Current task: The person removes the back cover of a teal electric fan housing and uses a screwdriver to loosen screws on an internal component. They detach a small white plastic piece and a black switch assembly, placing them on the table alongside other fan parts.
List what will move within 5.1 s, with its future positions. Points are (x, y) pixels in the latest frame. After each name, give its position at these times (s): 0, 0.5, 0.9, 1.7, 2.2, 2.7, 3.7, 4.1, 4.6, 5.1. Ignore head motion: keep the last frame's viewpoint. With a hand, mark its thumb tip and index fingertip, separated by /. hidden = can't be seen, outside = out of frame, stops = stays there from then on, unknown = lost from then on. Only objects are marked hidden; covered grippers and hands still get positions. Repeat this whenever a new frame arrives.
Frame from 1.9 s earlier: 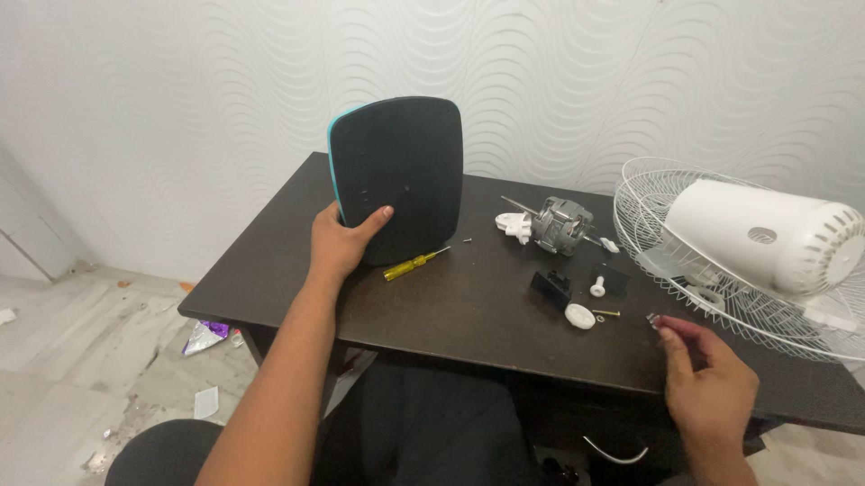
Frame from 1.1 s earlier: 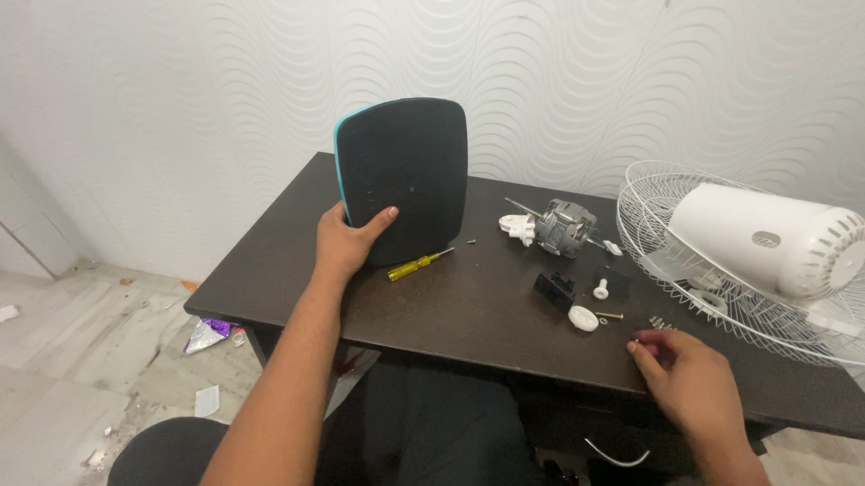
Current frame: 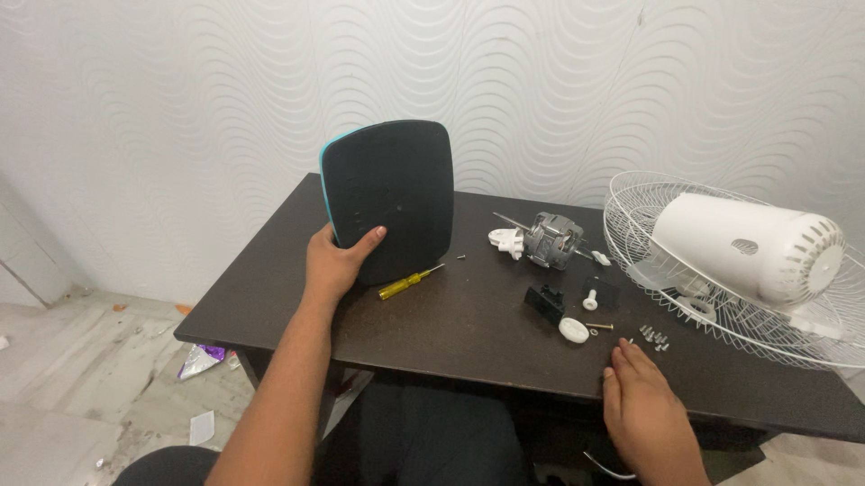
small silver screw: (461, 257) (461, 257) (461, 257) hidden hidden hidden (641, 371) (639, 370) (644, 365) hidden
right hand: (612, 372)/(620, 354) (619, 356)/(617, 349) (492, 308)/(488, 295) (519, 348)/(513, 339) (645, 361)/(646, 353) (634, 380)/(629, 360) (620, 430)/(634, 372) (610, 424)/(625, 386) (616, 396)/(630, 365) (633, 381)/(642, 352)

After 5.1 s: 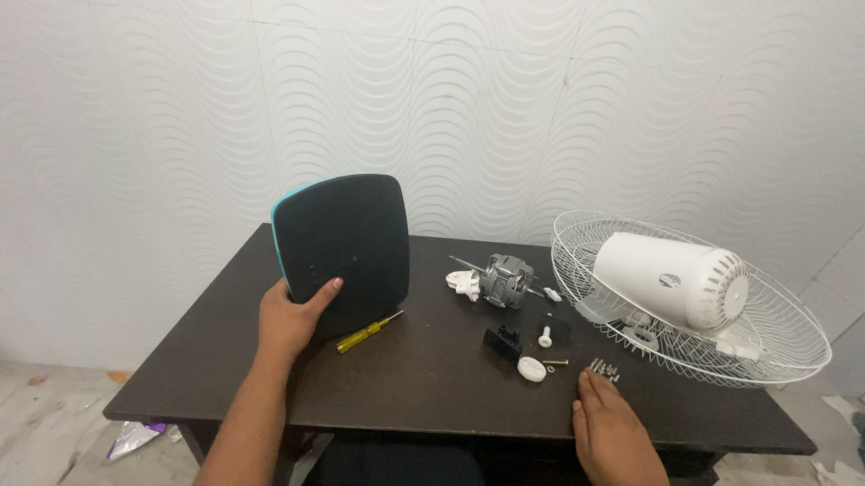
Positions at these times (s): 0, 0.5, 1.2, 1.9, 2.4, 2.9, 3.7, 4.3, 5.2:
teal fan base housing: (324, 248) (317, 249) (312, 247) (324, 246) (325, 245) (330, 248) (332, 243) (338, 228) (332, 245)
black base cover plate: (343, 252) (334, 253) (325, 251) (325, 251) (326, 251) (328, 257) (337, 253) (339, 304) (530, 223)
left hand: (338, 283)/(321, 286) (330, 280)/(307, 274) (303, 268)/(287, 262) (297, 277)/(263, 283) (270, 274)/(261, 280) (270, 273)/(266, 284) (280, 279)/(273, 280) (287, 294)/(267, 283) (291, 302)/(274, 277)
right hand: (580, 406)/(586, 376) (530, 380)/(536, 368) (397, 277)/(401, 266) (397, 290)/(400, 283) (402, 288)/(399, 284) (390, 287)/(401, 295) (392, 278)/(408, 267) (418, 265)/(409, 260) (507, 232)/(517, 236)

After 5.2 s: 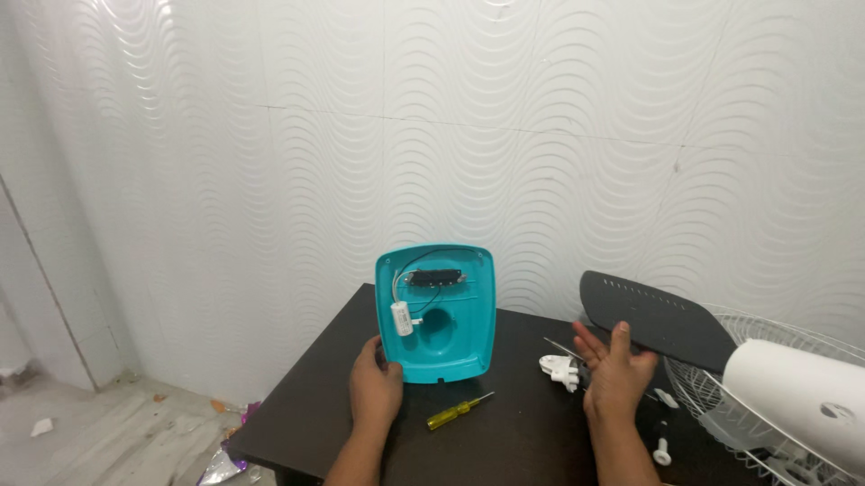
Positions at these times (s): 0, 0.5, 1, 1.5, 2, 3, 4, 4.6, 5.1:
black base cover plate: (655, 320) (668, 330) (681, 333) (674, 336) stops
yellow screwdriver: (457, 410) (457, 410) (457, 410) (445, 411) (434, 416) (447, 370) stops
white cylindrical capacitor: (401, 319) (400, 317) (401, 316) (400, 315) (397, 318) (398, 337) (405, 343) (407, 348) (413, 354)
left hand: (393, 365)/(380, 338) (393, 362)/(380, 337) (392, 362)/(382, 337) (391, 361)/(380, 335) (386, 363)/(374, 328) (416, 344)/(397, 333) (421, 358)/(401, 325) (398, 351)/(397, 328) (421, 362)/(404, 336)
right hand: (623, 323)/(632, 328) (640, 328)/(649, 339) (644, 331)/(658, 339) (473, 392)/(464, 392) (455, 419)/(448, 409) (467, 372)/(465, 348) (453, 371)/(455, 354) (450, 378)/(450, 356) (454, 370)/(459, 362)

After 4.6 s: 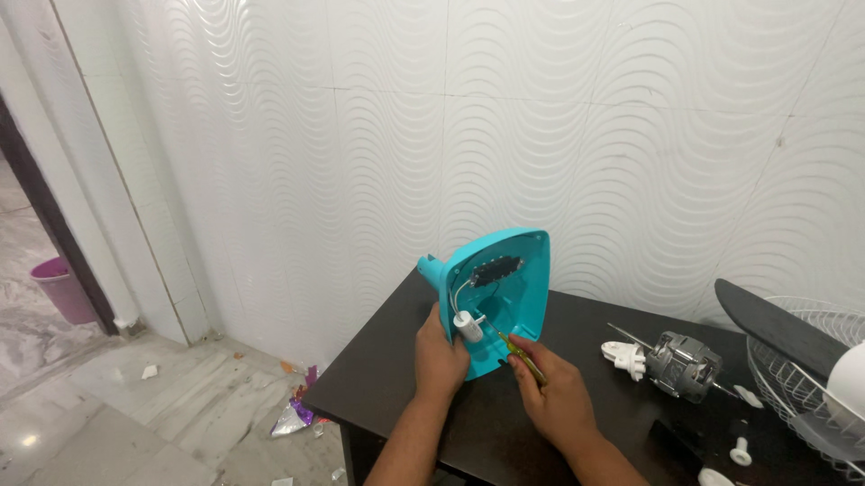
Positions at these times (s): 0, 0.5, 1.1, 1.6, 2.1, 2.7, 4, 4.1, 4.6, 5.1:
left hand: (459, 328)/(458, 305) (481, 340)/(465, 313) (489, 340)/(466, 309) (492, 343)/(468, 306) (491, 342)/(470, 307) (491, 339)/(467, 310) (497, 343)/(469, 309) stops
right hand: (512, 358)/(512, 336) (516, 350)/(520, 343) (512, 355)/(516, 331) (518, 347)/(525, 338) (514, 346)/(520, 332) (514, 352)/(518, 339) (525, 342)/(527, 340) (521, 349)/(524, 340) stops

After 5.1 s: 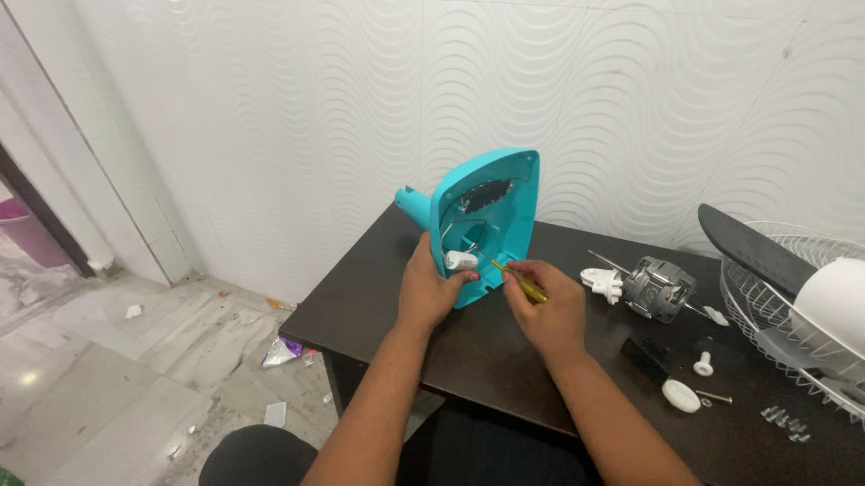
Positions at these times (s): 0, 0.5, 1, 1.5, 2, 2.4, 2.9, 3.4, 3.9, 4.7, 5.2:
teal fan base housing: (481, 223) (478, 221) (484, 227) (503, 229) (510, 227) (515, 228) (506, 226) (492, 229) (491, 229) (492, 232) (483, 234)
yellow screwdriver: (518, 279) (508, 292) (510, 313) (512, 334) stops
white cylindrical capacitor: (461, 261) (462, 257) (465, 259) (485, 274) (495, 280) (492, 281) (490, 278) (497, 275) (520, 289) (568, 318) (568, 318)
thin black wire: hidden hidden hidden hidden (525, 251) (519, 251) (512, 251) (505, 251) (458, 265) (454, 274) (445, 272)
left hand: (480, 275)/(451, 237) (481, 273)/(450, 238) (484, 276)/(454, 240) (504, 283)/(482, 247) (504, 291)/(476, 246) (506, 279)/(482, 249) (505, 291)/(476, 252) (506, 300)/(464, 252) (503, 289)/(459, 244) (500, 281)/(457, 245) (490, 278)/(445, 253)
right hand: (508, 274)/(514, 265) (514, 282)/(517, 283) (483, 307)/(487, 299) (504, 271)/(513, 260) (504, 270)/(507, 268) (505, 270)/(507, 265) (507, 274)/(513, 271) (518, 275)/(525, 273) (524, 277)/(523, 269) (580, 335)/(590, 327) (744, 466)/(760, 459)

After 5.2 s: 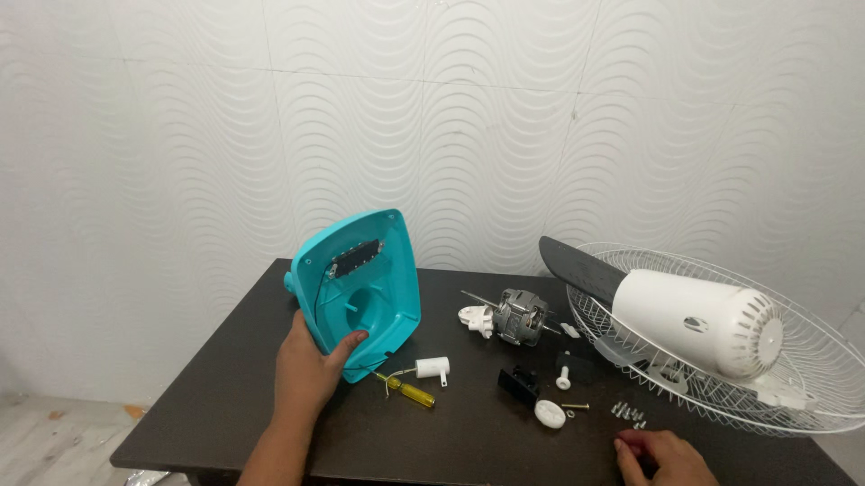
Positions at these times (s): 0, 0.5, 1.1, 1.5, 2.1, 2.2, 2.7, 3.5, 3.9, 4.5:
teal fan base housing: (355, 292) (354, 286) (358, 284) (358, 286) (357, 289) (357, 289) (347, 296) (341, 292) (345, 286) (340, 281)
yellow screwdriver: (406, 390) (406, 390) (406, 390) (406, 390) (406, 390) (406, 390) (406, 390) (406, 390) (393, 371) (430, 306)
thin black wire: (323, 337) (320, 332) (322, 329) (324, 331) (326, 334) (329, 334) (316, 337) (345, 351) (368, 341) (368, 341)
small silver screw: hidden (616, 434) (623, 427) (626, 415) hidden hidden hidden hidden hidden hidden
left hand: (368, 334)/(320, 317) (365, 330)/(319, 309) (365, 322)/(322, 307) (364, 323)/(324, 308) (358, 322)/(322, 307) (356, 318)/(310, 297) (328, 316)/(286, 305) (296, 314)/(275, 311) (309, 325)/(286, 316) (280, 324)/(246, 317)
right hand: (613, 446)/(623, 436) (628, 463)/(635, 446) (615, 467)/(615, 439) (614, 444)/(615, 423) (597, 447)/(607, 430) (576, 445)/(582, 430) (421, 357)/(418, 340) (390, 359)/(405, 346) (393, 382)/(394, 369) (424, 317)/(429, 309)

